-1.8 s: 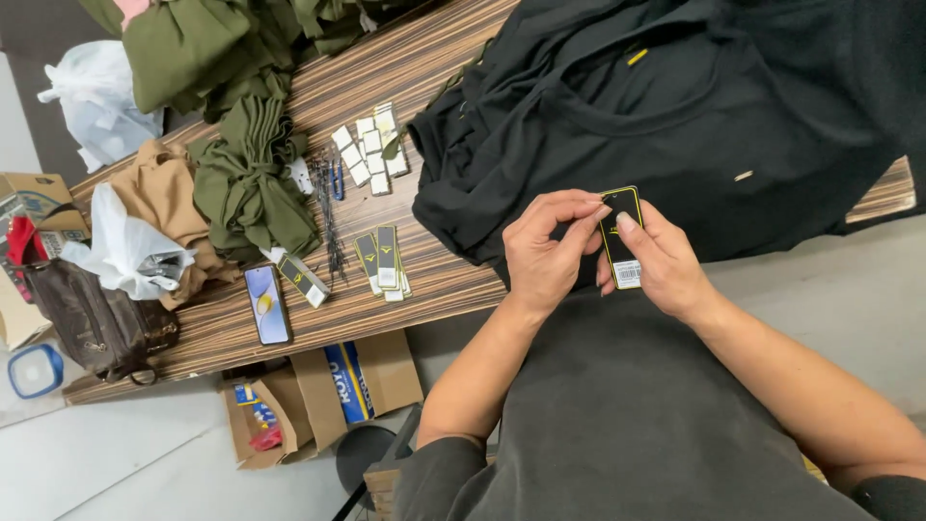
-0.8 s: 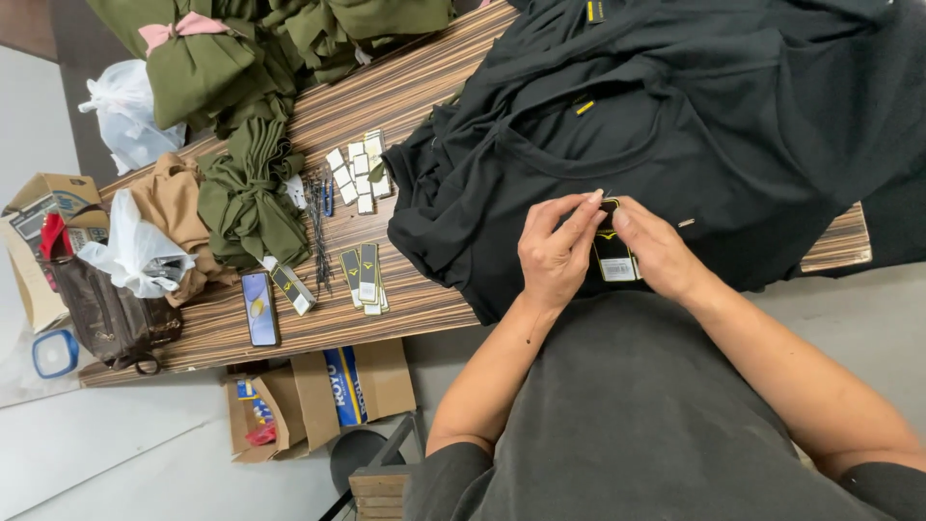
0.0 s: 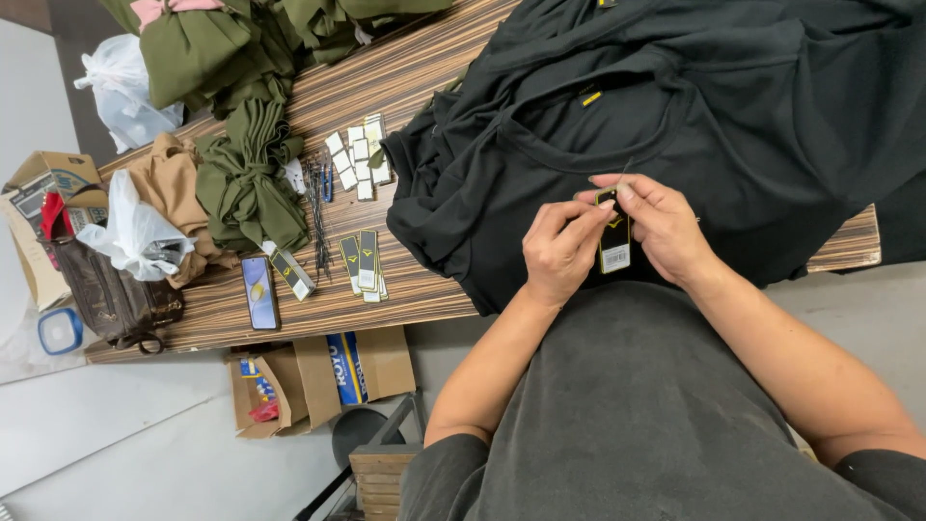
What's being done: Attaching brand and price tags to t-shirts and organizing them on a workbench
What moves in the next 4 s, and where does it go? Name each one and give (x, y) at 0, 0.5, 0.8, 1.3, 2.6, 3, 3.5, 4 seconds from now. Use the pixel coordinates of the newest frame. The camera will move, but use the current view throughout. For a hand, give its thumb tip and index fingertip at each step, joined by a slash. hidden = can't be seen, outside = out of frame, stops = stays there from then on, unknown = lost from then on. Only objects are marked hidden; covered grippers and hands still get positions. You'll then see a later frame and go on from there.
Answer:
black and yellow hang tag with white backing card: (613, 232) (631, 210) (606, 208) (604, 203) (600, 213) (596, 207) (597, 200) (597, 196)
thin black tag string: (615, 188) (595, 180) (582, 158) (587, 144) (583, 181) (586, 157) (595, 137) (592, 128)
left hand: (607, 210)/(608, 203) (578, 196)/(572, 186) (564, 164)/(545, 152) (567, 148)/(565, 148) (551, 177)/(545, 181) (567, 160)/(557, 165) (570, 144)/(568, 150) (575, 135)/(569, 146)
right hand: (619, 187)/(595, 181) (626, 158)/(608, 156) (605, 159)/(602, 158) (613, 129)/(607, 116) (606, 155)/(597, 158) (601, 127)/(594, 118) (609, 96)/(606, 100) (596, 82)/(604, 109)

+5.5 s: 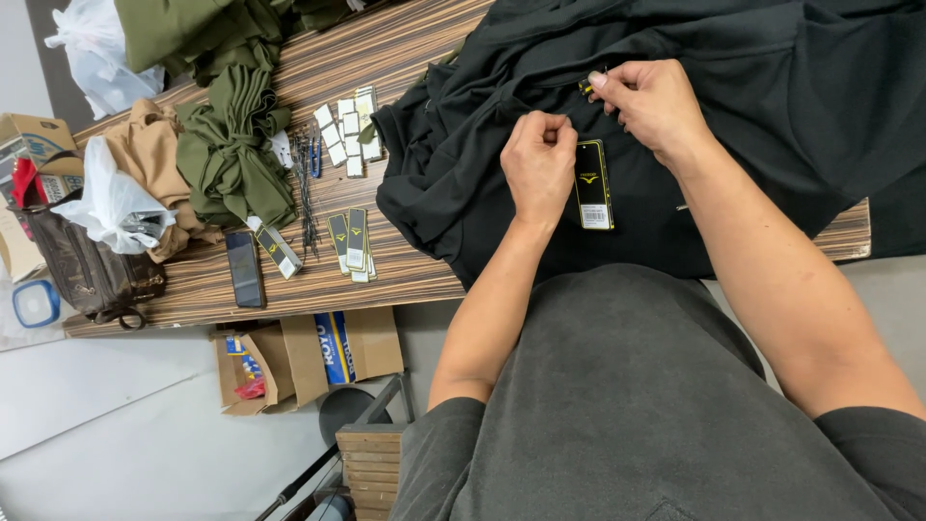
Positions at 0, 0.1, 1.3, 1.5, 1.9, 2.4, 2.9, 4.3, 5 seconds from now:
left hand: (562, 129)/(567, 130) (562, 129)/(567, 131) (570, 112)/(576, 114) (580, 108)/(579, 105) (581, 86)/(585, 84) (617, 68)/(620, 76) (616, 75)/(618, 79) (606, 83)/(602, 83) (607, 90)/(606, 84)
right hand: (591, 74)/(592, 97) (591, 76)/(593, 99) (586, 83)/(595, 101) (588, 83)/(594, 96) (589, 87)/(594, 100) (595, 93)/(589, 85) (594, 92)/(592, 89) (605, 96)/(602, 93) (619, 84)/(609, 89)

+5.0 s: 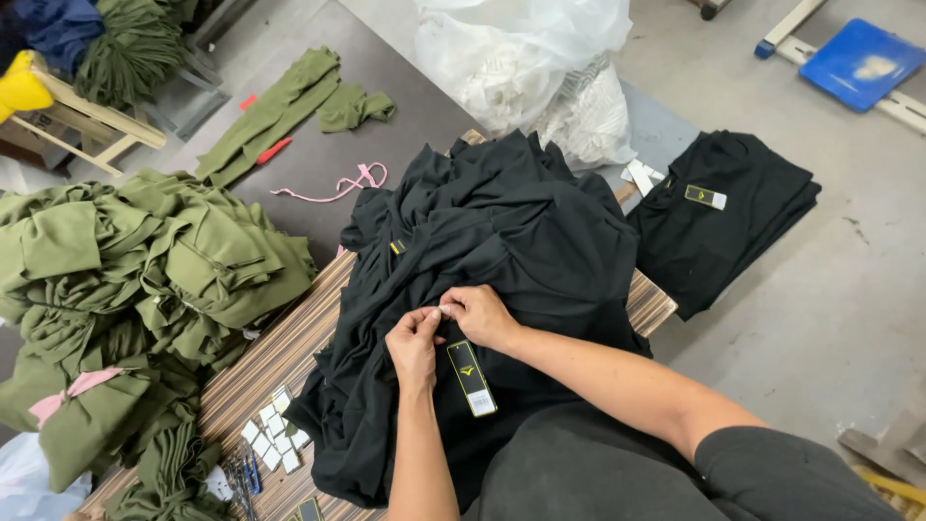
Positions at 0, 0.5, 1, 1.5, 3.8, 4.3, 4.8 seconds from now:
black and yellow hang tag with white backing card: (470, 378) (478, 375) (478, 375) (488, 382) hidden hidden hidden
black t-shirt: (506, 355) (506, 355) (506, 355) (521, 344) (739, 155) (711, 212) (711, 212)
left hand: (438, 311)/(437, 308) (401, 355)/(395, 347) (410, 499)/(398, 507) outside (699, 239)/(686, 232) (764, 363)/(757, 374) (699, 411)/(694, 414)
right hand: (442, 305)/(438, 311) (489, 309)/(482, 297) (625, 342)/(638, 340) (683, 333)/(688, 344) unknown

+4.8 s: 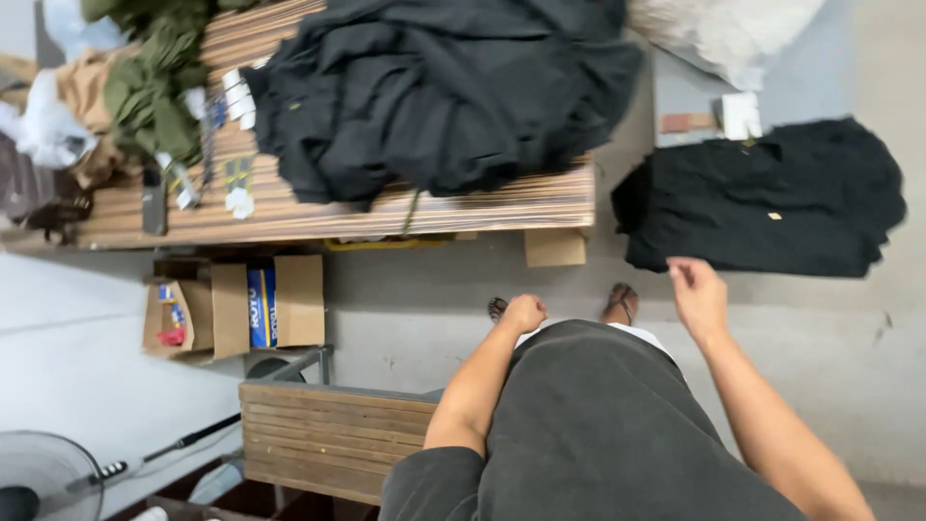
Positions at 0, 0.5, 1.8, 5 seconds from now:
black t-shirt: hidden (480, 74) (390, 173) (371, 110)
left hand: (550, 311)/(547, 311) (412, 341)/(415, 348) (301, 192)/(324, 157) (131, 72)/(129, 64)
right hand: (672, 266)/(671, 262) (481, 103)/(483, 83) (313, 245)/(326, 239) (445, 147)/(456, 166)

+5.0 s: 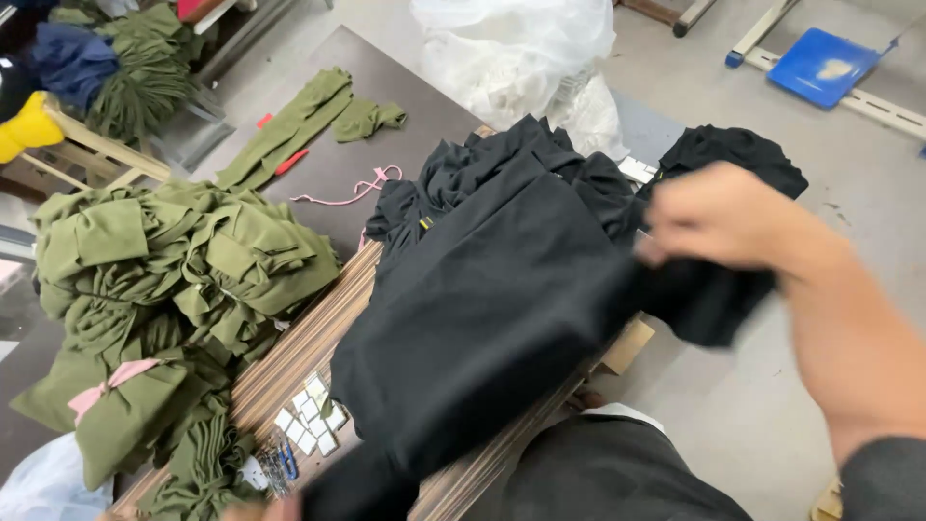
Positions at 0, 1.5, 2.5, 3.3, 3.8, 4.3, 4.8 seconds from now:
black t-shirt: (485, 318) (497, 299) stops
white three-panel tag card: hidden (317, 415) (317, 439) (302, 439) (457, 467) (446, 469) (379, 500)
left hand: (262, 463)/(252, 460) (425, 365)/(390, 356) (334, 448)/(335, 448) (322, 446)/(323, 447) (390, 471)/(394, 466) outside outside/(370, 520)
right hand: (649, 245)/(667, 251) (482, 288)/(463, 278) (494, 265)/(483, 262) (551, 364)/(540, 376) (486, 450)/(491, 446) (464, 451)/(462, 440) (399, 478)/(400, 467)

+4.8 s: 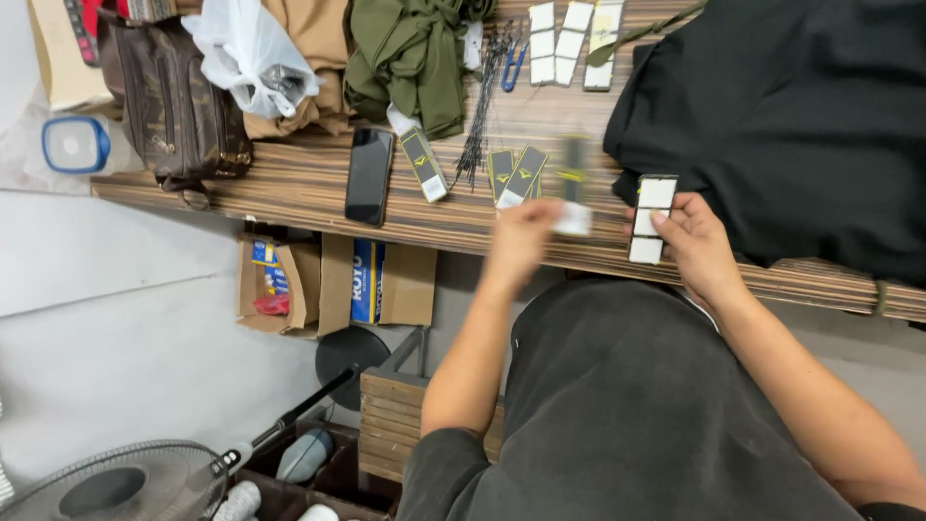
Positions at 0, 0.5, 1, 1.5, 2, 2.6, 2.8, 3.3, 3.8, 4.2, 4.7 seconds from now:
white three-panel tag card: (653, 220) (697, 227) hidden hidden hidden hidden hidden hidden hidden hidden hidden
black and yellow hang tag with barcode: (573, 185) (669, 233) (674, 265) (688, 273) (694, 253) (809, 294) (857, 301) outside outside outside outside
thin black tag string: hidden hidden (484, 116) (490, 96) (651, 218) (766, 251) (827, 291) (887, 299) outside outside outside
left hand: (562, 210)/(563, 207) (653, 256)/(640, 262) (493, 135)/(490, 129) (502, 131)/(493, 132) (637, 195)/(637, 199) (760, 257)/(778, 214) (818, 293)/(823, 290) (883, 302)/(881, 293) outside outside outside
right hand: (646, 212)/(650, 202) (711, 212)/(690, 202) (665, 262)/(659, 226) (681, 266)/(675, 237) (666, 252)/(660, 224) (765, 287)/(762, 289) (810, 294)/(815, 295) (897, 297)/(896, 299) outside outside outside

